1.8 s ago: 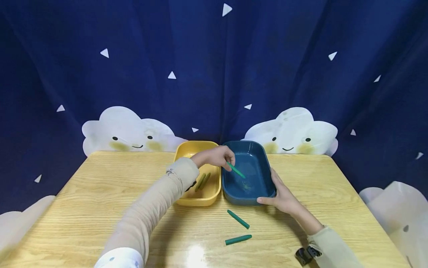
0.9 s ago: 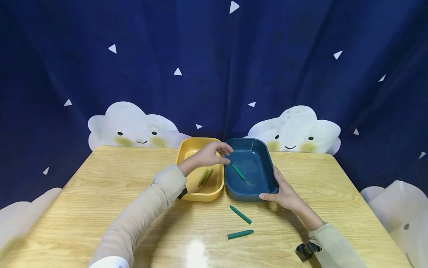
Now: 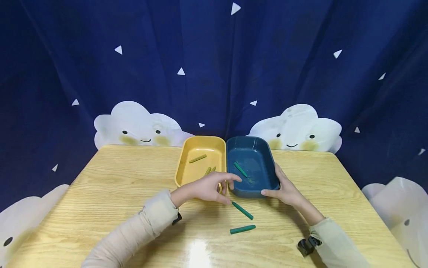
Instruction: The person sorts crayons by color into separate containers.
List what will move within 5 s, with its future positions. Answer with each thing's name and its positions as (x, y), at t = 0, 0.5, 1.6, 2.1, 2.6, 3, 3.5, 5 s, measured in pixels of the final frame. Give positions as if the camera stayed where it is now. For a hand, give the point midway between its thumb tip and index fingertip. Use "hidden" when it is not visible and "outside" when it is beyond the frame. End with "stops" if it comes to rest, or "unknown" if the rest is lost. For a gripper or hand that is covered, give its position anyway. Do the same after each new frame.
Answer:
green crayon: (243, 229) (243, 229) (244, 228) (244, 227) (245, 217) (246, 198) (243, 178) (256, 175)
left hand: (238, 192) (243, 212) (249, 228) (251, 224) (251, 215) (250, 196) (248, 176) (245, 162)

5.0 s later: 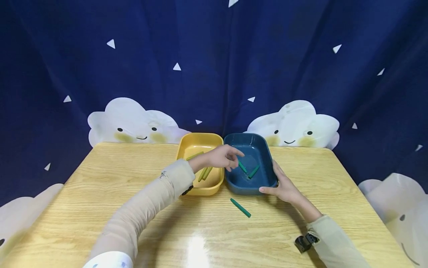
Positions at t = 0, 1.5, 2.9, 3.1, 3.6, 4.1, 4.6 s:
green crayon: (241, 208) (241, 208) (242, 212) (243, 210) (244, 197) (244, 172) (244, 159)
left hand: (243, 160) (237, 205) (244, 208) (245, 207) (245, 195) (244, 170) (245, 158)

